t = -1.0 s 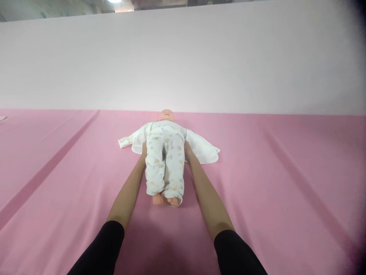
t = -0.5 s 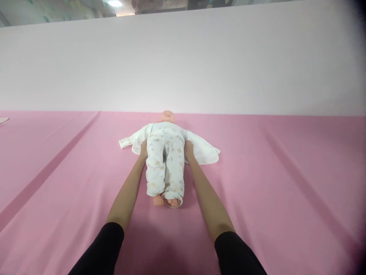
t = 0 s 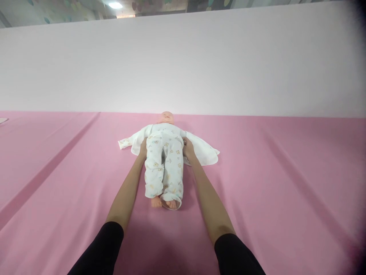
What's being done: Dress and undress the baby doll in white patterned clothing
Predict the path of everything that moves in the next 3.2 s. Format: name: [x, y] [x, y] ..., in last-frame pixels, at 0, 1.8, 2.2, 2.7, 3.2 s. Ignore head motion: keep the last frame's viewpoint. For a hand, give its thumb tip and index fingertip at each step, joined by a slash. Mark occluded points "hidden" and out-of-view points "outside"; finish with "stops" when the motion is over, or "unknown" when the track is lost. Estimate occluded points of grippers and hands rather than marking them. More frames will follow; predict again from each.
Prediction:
white patterned baby shirt: [166, 128] [166, 133] [165, 135] [166, 137] [166, 142]
left hand: [154, 143]/[153, 141] [130, 137]/[132, 136] [163, 136]/[165, 137] [166, 144]/[164, 148] [150, 125]/[151, 125]
right hand: [179, 142]/[178, 142] [210, 139]/[208, 138] [167, 148]/[162, 143] [170, 149]/[166, 149] [176, 125]/[174, 127]

